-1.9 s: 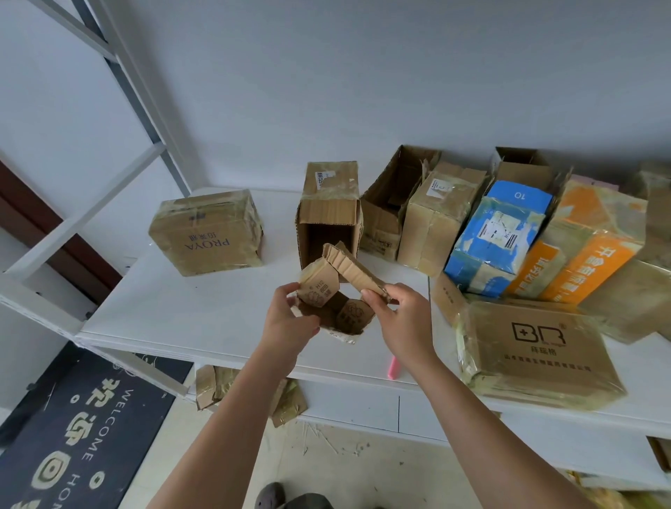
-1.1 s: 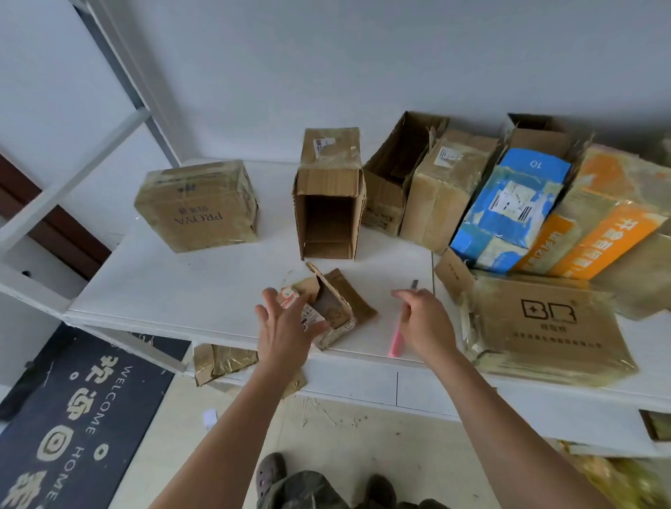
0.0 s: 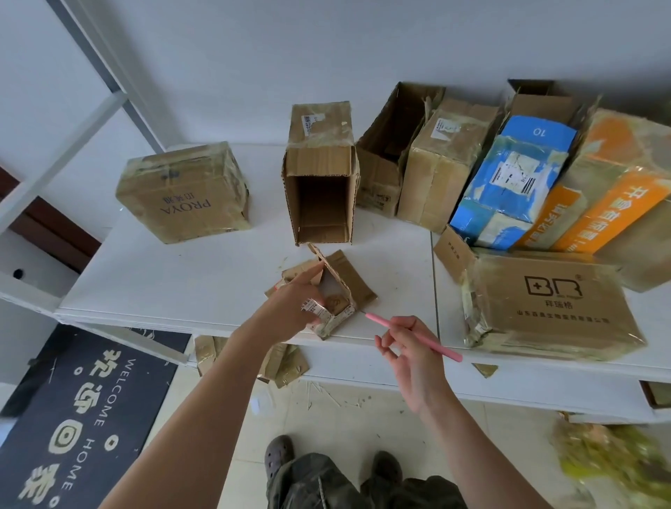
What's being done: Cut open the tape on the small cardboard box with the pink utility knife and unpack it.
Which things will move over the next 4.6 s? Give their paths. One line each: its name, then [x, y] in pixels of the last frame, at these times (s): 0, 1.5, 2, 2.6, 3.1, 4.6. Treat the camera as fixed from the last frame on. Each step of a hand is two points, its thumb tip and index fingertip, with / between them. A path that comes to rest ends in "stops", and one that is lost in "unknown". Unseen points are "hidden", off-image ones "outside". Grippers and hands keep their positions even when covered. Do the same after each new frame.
small brown cardboard box with barcode label: [327, 293] [325, 282] [329, 281] stops
pink utility knife: [414, 337] [382, 315] [385, 320] [400, 311] [400, 309] [393, 302]
left hand: [317, 320]/[325, 310] [319, 303]/[319, 300] [322, 304]/[322, 300] [333, 295]/[332, 295] [331, 286]/[331, 286] [300, 288]/[303, 276]
right hand: [386, 326]/[390, 328] [359, 309]/[359, 318] [365, 313]/[366, 323] [371, 304]/[372, 313] [370, 300]/[370, 311] [405, 288]/[394, 265]

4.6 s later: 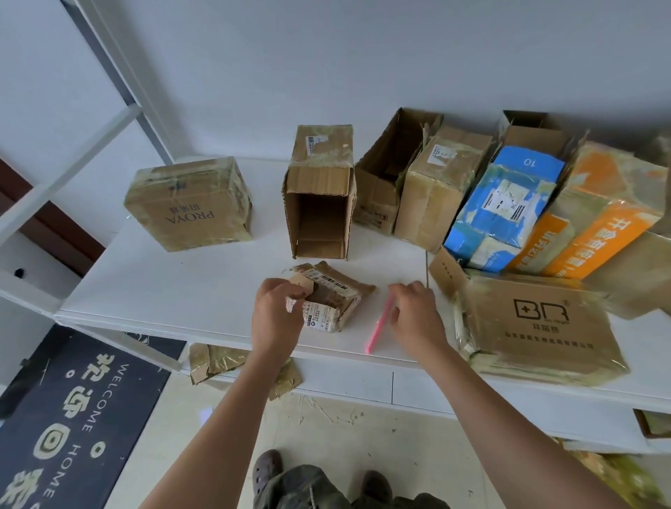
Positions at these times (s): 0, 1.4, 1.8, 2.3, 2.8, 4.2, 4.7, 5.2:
small brown cardboard box with barcode label: [327, 295] [330, 278] [337, 272] [373, 264] [343, 276] [342, 293] [325, 283] [318, 282]
pink utility knife: [382, 319] [367, 314] stops
left hand: [296, 301]/[300, 289] [312, 311]/[289, 255] [312, 321]/[285, 248] [328, 322]/[304, 280] [341, 299]/[344, 289] [295, 281]/[313, 244] [271, 284]/[296, 253] [313, 288]/[272, 236]
right hand: [398, 305]/[389, 282] [371, 264]/[368, 270] [385, 251]/[379, 260] [414, 244]/[402, 243] [363, 249]/[368, 245] [389, 277]/[409, 203] [370, 274]/[363, 283] [357, 278]/[370, 266]

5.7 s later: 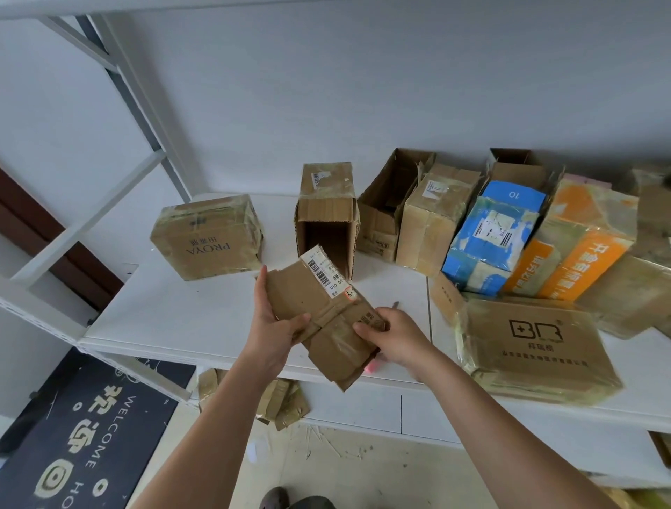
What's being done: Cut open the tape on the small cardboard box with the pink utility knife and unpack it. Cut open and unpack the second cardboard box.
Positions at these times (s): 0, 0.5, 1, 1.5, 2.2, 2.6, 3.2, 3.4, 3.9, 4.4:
small brown cardboard box with barcode label: [327, 315] [273, 331] [264, 339] [266, 331] [193, 312] [180, 301] [174, 282] [170, 279] [146, 272] [149, 281]
pink utility knife: [372, 365] [372, 365] [372, 365] [372, 365] [372, 365] [372, 365] [372, 365] [372, 365] [372, 365] [343, 328]
taped PROYA cardboard box: [208, 237] [208, 237] [208, 237] [208, 237] [208, 237] [204, 235] [203, 225] [208, 223] [213, 262] [273, 306]
left hand: [310, 320]/[270, 266] [229, 341]/[222, 318] [258, 340]/[256, 313] [262, 340]/[260, 315] [182, 326]/[158, 314] [194, 324]/[196, 305] [189, 301]/[188, 284] [189, 295]/[187, 281] [176, 265]/[172, 244] [270, 294]/[251, 264]
right hand: [352, 322]/[359, 328] [317, 315]/[303, 300] [292, 336]/[291, 308] [268, 349]/[273, 315] [234, 263]/[237, 222] [232, 250]/[244, 208] [216, 238]/[221, 224] [220, 242]/[229, 221] [198, 289]/[230, 264] [292, 312]/[310, 304]

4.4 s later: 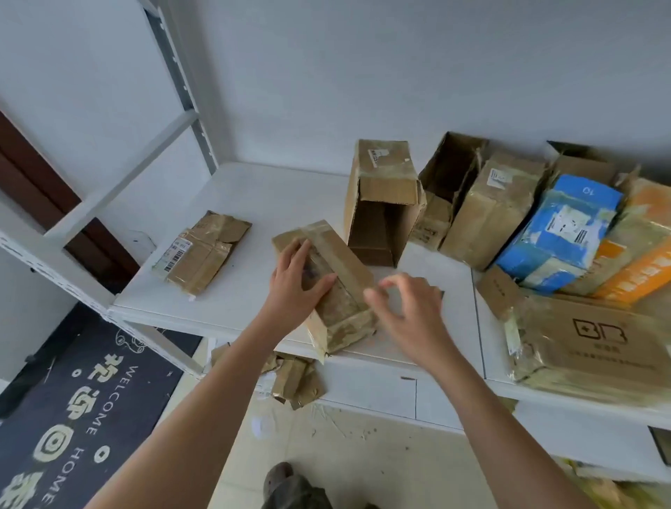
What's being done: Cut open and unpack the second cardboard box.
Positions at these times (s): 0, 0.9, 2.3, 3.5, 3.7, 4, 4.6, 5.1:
pink utility knife: [410, 288] [359, 229] [360, 260] [344, 235] [343, 236] [339, 239] [338, 241] [343, 250]
left hand: [333, 273]/[308, 240] [337, 274]/[315, 250] stops
right hand: [364, 295]/[377, 288] [334, 222]/[331, 224] [336, 258]/[338, 259] [325, 228]/[325, 231] [327, 226]/[327, 229] [321, 230]/[322, 230] [318, 232]/[319, 230] [322, 240]/[327, 246]

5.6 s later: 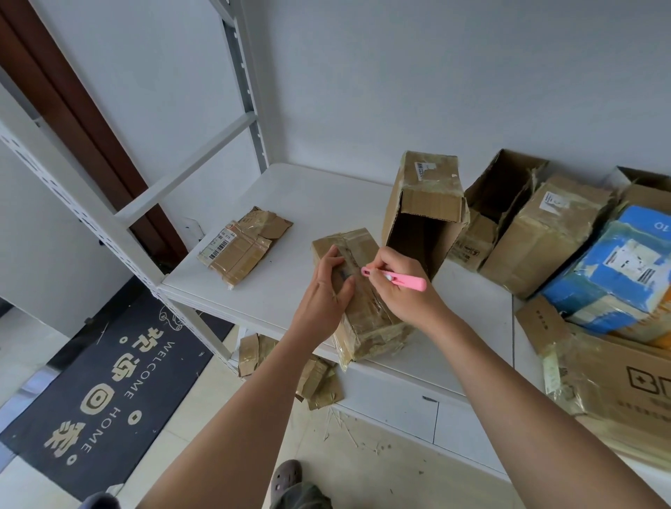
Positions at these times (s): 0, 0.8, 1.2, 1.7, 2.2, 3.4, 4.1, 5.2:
pink utility knife: [395, 278] [486, 378] [452, 373] [476, 320] [484, 326] [492, 344] [508, 337] [514, 363]
taped PROYA cardboard box: [361, 296] [365, 295] [368, 297] [381, 314] [380, 313] stops
left hand: [353, 276]/[340, 251] [354, 270]/[347, 250] [368, 267]/[346, 237] [395, 308]/[370, 263] [398, 321]/[375, 267] [397, 323]/[375, 270] [399, 320]/[375, 268] [401, 311]/[375, 267]
right hand: [369, 268]/[375, 278] [443, 344]/[447, 355] [441, 339]/[441, 341] [461, 294]/[458, 293] [463, 297]/[456, 300] [458, 321]/[465, 331] [479, 309]/[480, 320] [477, 338]/[483, 350]

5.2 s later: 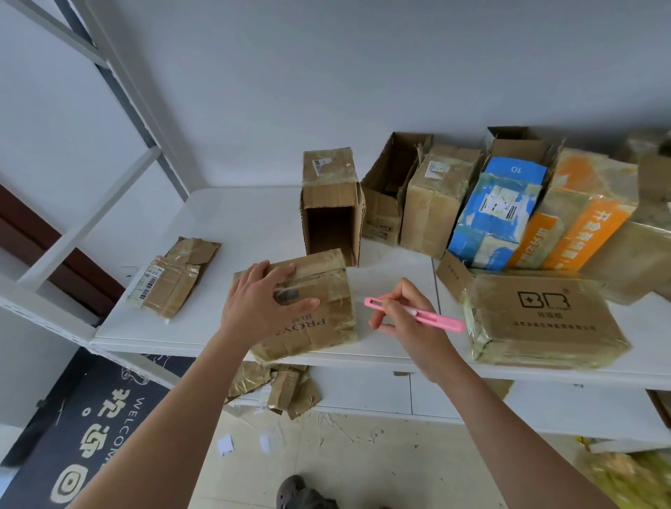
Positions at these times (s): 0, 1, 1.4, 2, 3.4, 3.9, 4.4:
pink utility knife: [414, 314] [405, 288] [402, 313] [394, 304] [422, 315] [402, 323] [404, 312]
taped PROYA cardboard box: [297, 305] [304, 297] [305, 295] [304, 296] [305, 298] [304, 297] [283, 309]
left hand: [314, 297]/[291, 264] [313, 282]/[297, 254] [332, 300]/[324, 256] [330, 298]/[323, 255] [328, 287]/[272, 267] [316, 294]/[251, 249] [279, 299]/[219, 273]
right hand: [383, 301]/[387, 311] [390, 265]/[392, 268] [384, 286]/[383, 290] [377, 279]/[379, 289] [405, 290]/[403, 295] [416, 317]/[410, 293] [310, 296]/[304, 271]

